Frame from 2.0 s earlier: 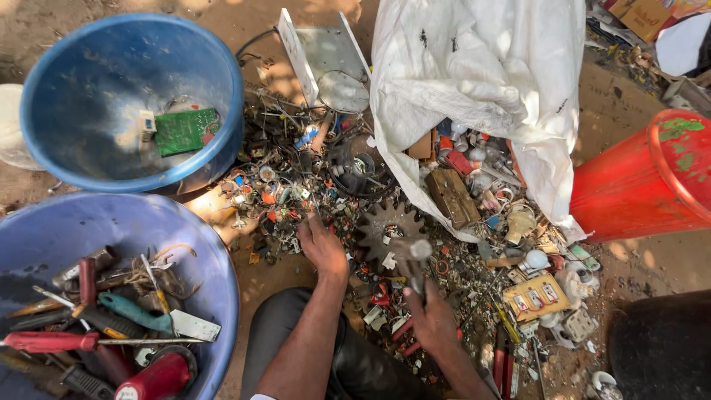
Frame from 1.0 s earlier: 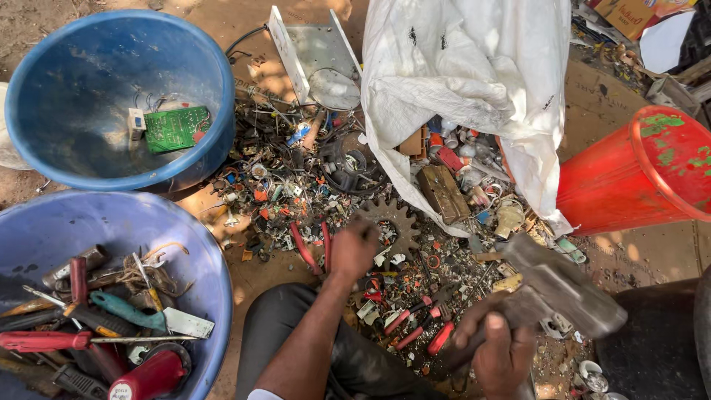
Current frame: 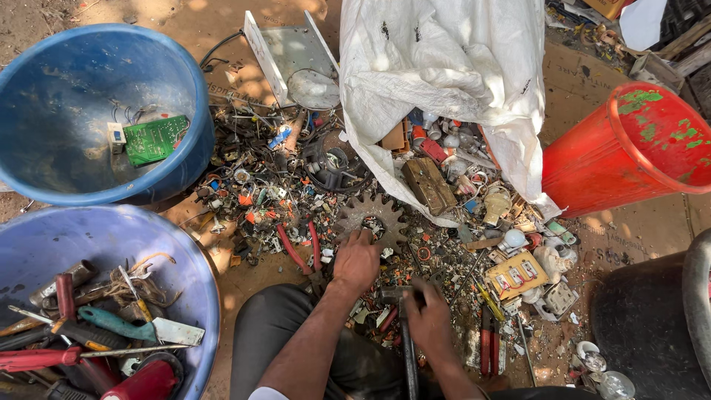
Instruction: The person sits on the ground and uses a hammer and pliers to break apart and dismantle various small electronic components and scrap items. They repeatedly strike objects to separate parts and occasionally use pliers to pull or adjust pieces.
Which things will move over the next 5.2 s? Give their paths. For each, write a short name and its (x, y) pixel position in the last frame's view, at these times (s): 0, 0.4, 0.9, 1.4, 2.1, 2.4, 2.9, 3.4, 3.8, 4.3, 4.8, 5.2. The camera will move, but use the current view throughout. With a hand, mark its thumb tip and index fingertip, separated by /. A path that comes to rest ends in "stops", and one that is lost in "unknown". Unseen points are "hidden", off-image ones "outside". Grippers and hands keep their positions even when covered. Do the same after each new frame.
small white electrical component: hidden (385, 253) (384, 252) (404, 250) hidden hidden hidden hidden hidden hidden hidden hidden
left hand: (369, 252)/(377, 249) (373, 254)/(381, 243) (371, 251)/(378, 245) (363, 244)/(373, 232) (359, 246)/(345, 219) (349, 235)/(331, 217) (349, 221)/(336, 209) (349, 219)/(338, 207) (308, 205)/(309, 200) (345, 219)/(343, 214) (376, 234)/(377, 229) (367, 225)/(362, 219)
right hand: (403, 292)/(412, 277) (387, 261)/(391, 243) (391, 257)/(391, 249) (409, 255)/(405, 252) (441, 293)/(437, 285) (386, 257)/(392, 255) (380, 260)/(380, 257) (368, 264)/(372, 268) (404, 276)/(401, 277) (446, 307)/(438, 297) outside outside/(530, 381)

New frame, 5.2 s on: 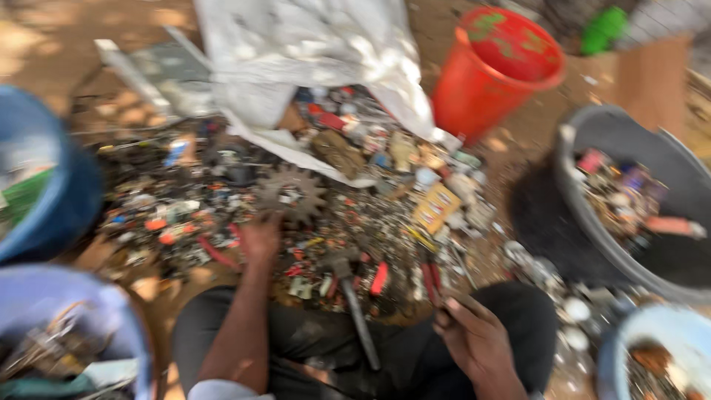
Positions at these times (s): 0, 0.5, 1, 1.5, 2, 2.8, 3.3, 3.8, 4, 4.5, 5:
metal hammer with dark handle: (350, 294) (350, 294) (350, 294) (342, 286) (314, 226) (274, 218) (279, 204) (275, 236) (286, 283) stops
red-handled combination pliers: (326, 282) (326, 282) (326, 282) (326, 282) (326, 282) (326, 282) (326, 282) (326, 282) (326, 282) (326, 282) (353, 270)
left hand: (279, 215)/(274, 211) (273, 227)/(279, 218) (282, 221)/(281, 214) (236, 205)/(234, 208) (235, 210)/(245, 230) (196, 210)/(212, 217) (198, 205)/(204, 212) (223, 205)/(223, 207) (258, 215)/(258, 210) (275, 229)/(274, 223) (272, 223)/(273, 216)
right hand: (458, 306)/(447, 293) (510, 296)/(504, 291) (376, 292)/(382, 276) (341, 283)/(338, 292) (315, 251)/(320, 244) (298, 239)/(307, 233) (312, 230)/(316, 235) (321, 258)/(328, 263) (328, 303)/(332, 307) (329, 297)/(344, 296) (355, 272)/(358, 273)

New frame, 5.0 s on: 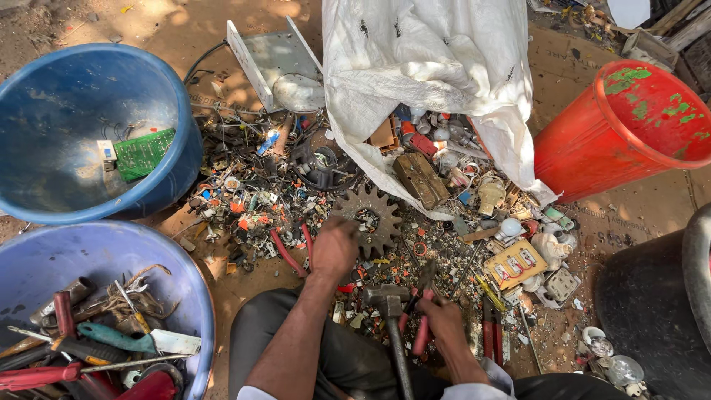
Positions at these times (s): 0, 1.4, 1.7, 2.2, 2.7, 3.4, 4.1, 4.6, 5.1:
metal hammer with dark handle: (392, 321) (392, 321) (392, 321) (399, 317) (403, 314) (406, 246) (418, 248) (410, 248) (405, 246)
red-handled combination pliers: (421, 303) (398, 279) (401, 288) (394, 283) (356, 270) (348, 264) stops
small metal scrap component: hidden (376, 229) (388, 232) (410, 237) (378, 243) (376, 244) (373, 245) hidden hidden
left hand: (356, 234)/(357, 226) (376, 232)/(377, 227) (413, 275)/(401, 280) (406, 300)/(380, 281) (365, 276)/(344, 274) (354, 271)/(341, 271) stops
right hand: (420, 304)/(420, 305) (400, 312)/(400, 292) (392, 307)/(396, 289) (364, 326)/(369, 303) (388, 327)/(401, 321) (405, 274)/(418, 247) (412, 271)/(424, 248) (409, 270)/(419, 246) (411, 273)/(416, 246)

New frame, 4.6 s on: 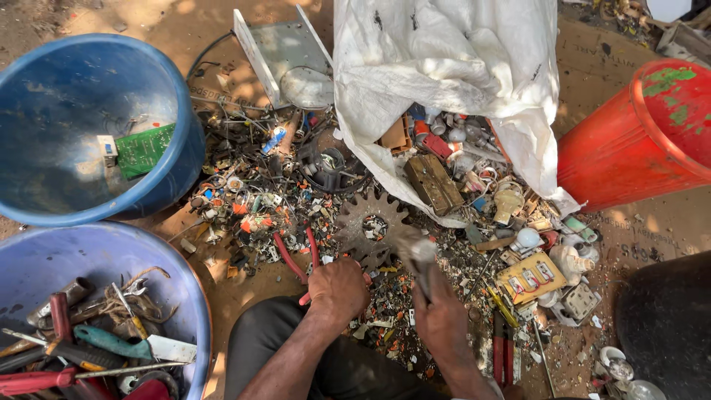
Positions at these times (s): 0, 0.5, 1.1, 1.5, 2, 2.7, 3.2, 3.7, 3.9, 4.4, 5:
metal hammer with dark handle: (420, 267) (415, 262) (426, 263) (432, 294) (420, 322) stops
red-handled combination pliers: (358, 274) (357, 274) (356, 276) (358, 276) (377, 291) (377, 294) (378, 294) (379, 296) (381, 297) (384, 297) (379, 291)
small metal scrap component: hidden hidden (380, 253) (384, 255) (422, 277) (425, 279) (428, 279) stops
left hand: (365, 282)/(347, 283) (364, 281)/(346, 283) (364, 281)/(343, 282) (359, 294)/(347, 279) (369, 315)/(364, 295) (369, 320)/(363, 302) (366, 321)/(362, 299) (368, 324)/(362, 305) (370, 323)/(362, 309) (374, 324)/(366, 304) (372, 316)/(364, 297)
right hand: (417, 282)/(429, 257) (419, 285)/(426, 256) (421, 281)/(434, 257) (416, 306)/(420, 299) (438, 279)/(429, 279) (434, 283)/(426, 279) (430, 288)/(426, 275) (432, 283)/(430, 277) (433, 283)/(430, 278) (436, 284)/(426, 285) (446, 285)/(422, 282)

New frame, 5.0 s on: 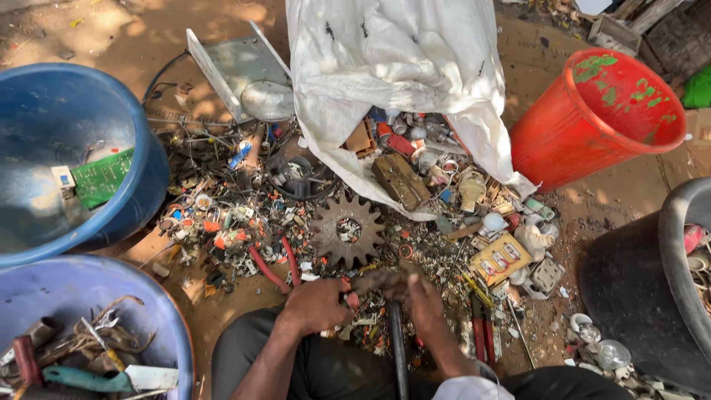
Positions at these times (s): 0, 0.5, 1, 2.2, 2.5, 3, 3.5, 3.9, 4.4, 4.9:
metal hammer with dark handle: (394, 313) (391, 304) (382, 262) (383, 257) (401, 286) (392, 304) stops
red-handled combination pliers: (351, 292) (327, 282) (327, 282) (332, 283) (331, 275) (373, 299) (368, 310) (329, 281) (278, 254) (271, 241)
small metal scrap component: (400, 276) (352, 246) (351, 248) hidden hidden (412, 280) (461, 306) hidden hidden hidden
left hand: (347, 318)/(338, 301) (339, 290)/(327, 297) (340, 291)/(328, 298) (338, 288)/(321, 289) (334, 291)/(317, 278) (371, 321)/(364, 292) (377, 293)/(372, 295) (320, 261)/(325, 276) (272, 250)/(287, 255) (263, 243)/(279, 244)
right hand: (414, 275)/(392, 276) (386, 312)/(385, 320) (386, 282)/(396, 257) (384, 282)/(396, 258) (390, 302)/(391, 300) (421, 273)/(411, 266) (487, 289)/(459, 282) (652, 381)/(639, 359) (417, 293)/(413, 287) (357, 254)/(355, 250)

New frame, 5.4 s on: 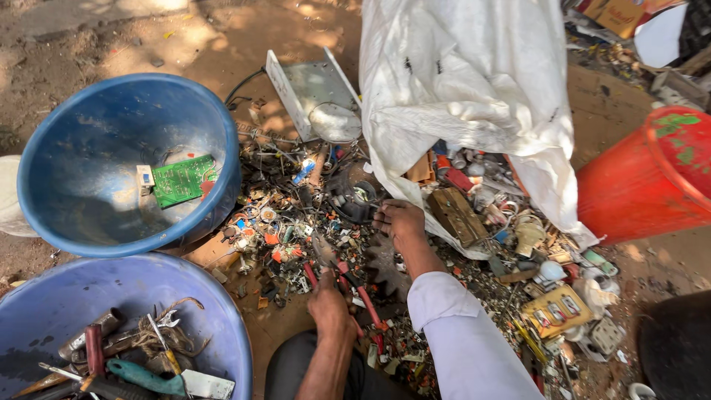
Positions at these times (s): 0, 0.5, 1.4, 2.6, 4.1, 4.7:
red-handled combination pliers: (337, 270) (352, 269) (424, 327) (423, 344) stops
round metal ring housing: hidden hidden hidden (532, 284) (277, 273) (277, 273)
left hand: (325, 269)/(339, 276) (343, 268)/(356, 273) (423, 329)/(405, 330) (433, 304)/(422, 310) (461, 316)/(461, 307) (451, 306)/(448, 303)
right hand: (383, 206)/(381, 203) (401, 250)/(397, 247) (524, 275)/(523, 261) (536, 284)/(537, 281) (468, 318)/(465, 307) (466, 321)/(458, 306)

